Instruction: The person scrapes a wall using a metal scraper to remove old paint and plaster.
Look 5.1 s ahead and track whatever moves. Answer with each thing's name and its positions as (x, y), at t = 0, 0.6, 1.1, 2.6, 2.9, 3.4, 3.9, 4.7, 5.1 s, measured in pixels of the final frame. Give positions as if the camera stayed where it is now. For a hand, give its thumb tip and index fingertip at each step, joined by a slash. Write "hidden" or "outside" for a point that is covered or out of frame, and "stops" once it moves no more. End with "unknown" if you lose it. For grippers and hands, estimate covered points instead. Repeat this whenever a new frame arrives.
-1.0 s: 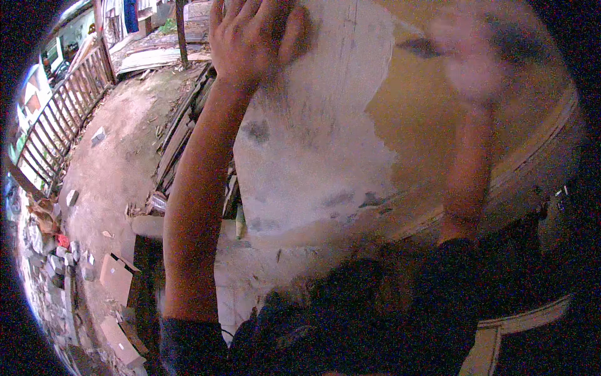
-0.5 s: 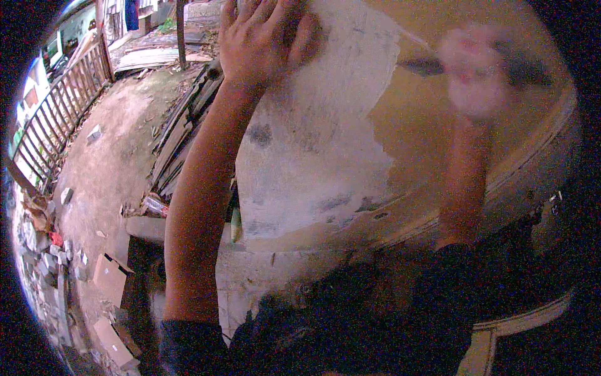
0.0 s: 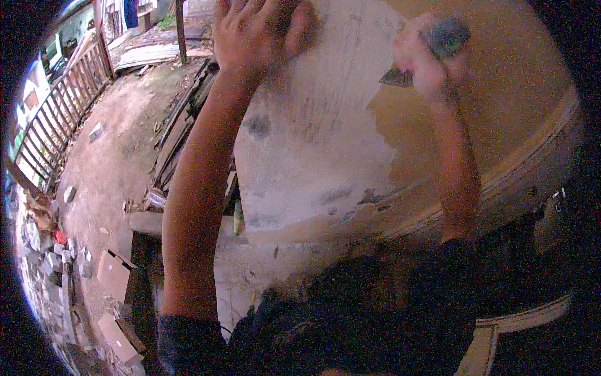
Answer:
metal paint scraper: (427, 54) (413, 88) (327, 228) (362, 239) (344, 216) (363, 213) (374, 221) (365, 229) (363, 222)
left hand: (301, 6)/outside (309, 6)/outside outside (438, 119)/(469, 103) (434, 120)/(455, 103) (443, 151)/(458, 129) (424, 112)/(447, 107) (425, 128)/(447, 116) (420, 123)/(440, 112)
right hand: (417, 39)/(420, 41) (397, 84)/(404, 78) (314, 223)/(323, 214) (357, 264)/(363, 257) (340, 228)/(331, 225) (361, 223)/(351, 221) (374, 219)/(365, 218) (370, 222)/(363, 220) (361, 217)/(355, 214)

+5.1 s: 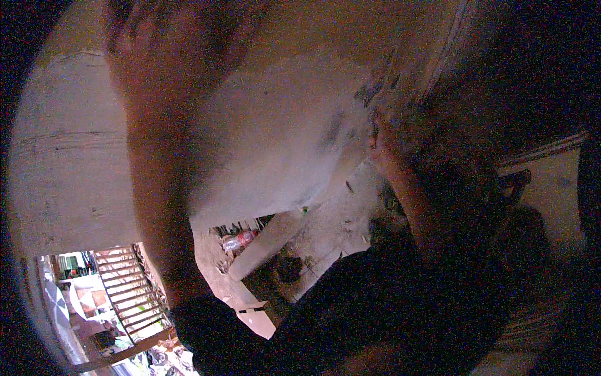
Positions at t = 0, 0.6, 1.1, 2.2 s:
metal paint scraper: (375, 122) (352, 110) (344, 140) (385, 208)
left hand: outside outside outside (313, 204)/(276, 198)
right hand: (365, 120)/(360, 120) (352, 136)/(353, 127) (346, 162)/(353, 138) (398, 224)/(399, 218)

